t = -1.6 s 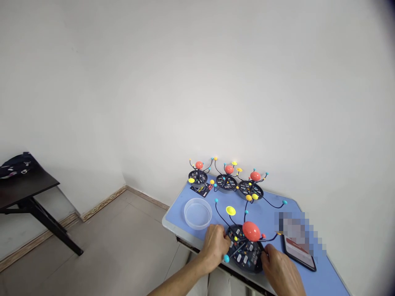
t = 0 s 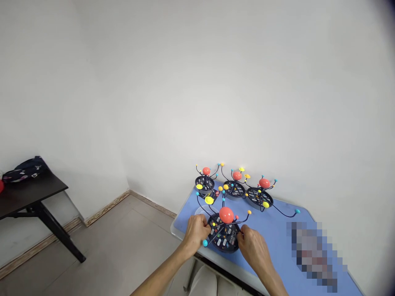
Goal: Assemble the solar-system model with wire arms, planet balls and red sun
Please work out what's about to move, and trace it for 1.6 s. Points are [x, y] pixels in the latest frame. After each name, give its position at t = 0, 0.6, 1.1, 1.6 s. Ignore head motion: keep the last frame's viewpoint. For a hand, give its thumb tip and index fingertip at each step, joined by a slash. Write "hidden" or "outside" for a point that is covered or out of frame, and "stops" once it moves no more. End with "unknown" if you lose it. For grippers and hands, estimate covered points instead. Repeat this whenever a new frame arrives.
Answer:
solar-system model with black base and red sun: [223, 229] [262, 256] [278, 258] [245, 236]
left hand: [204, 227]/[208, 228] [235, 248]/[240, 250] [246, 246]/[253, 250] [224, 234]/[228, 237]
right hand: [245, 233]/[240, 239] [288, 265]/[285, 275] [307, 269]/[303, 279] [270, 242]/[265, 247]

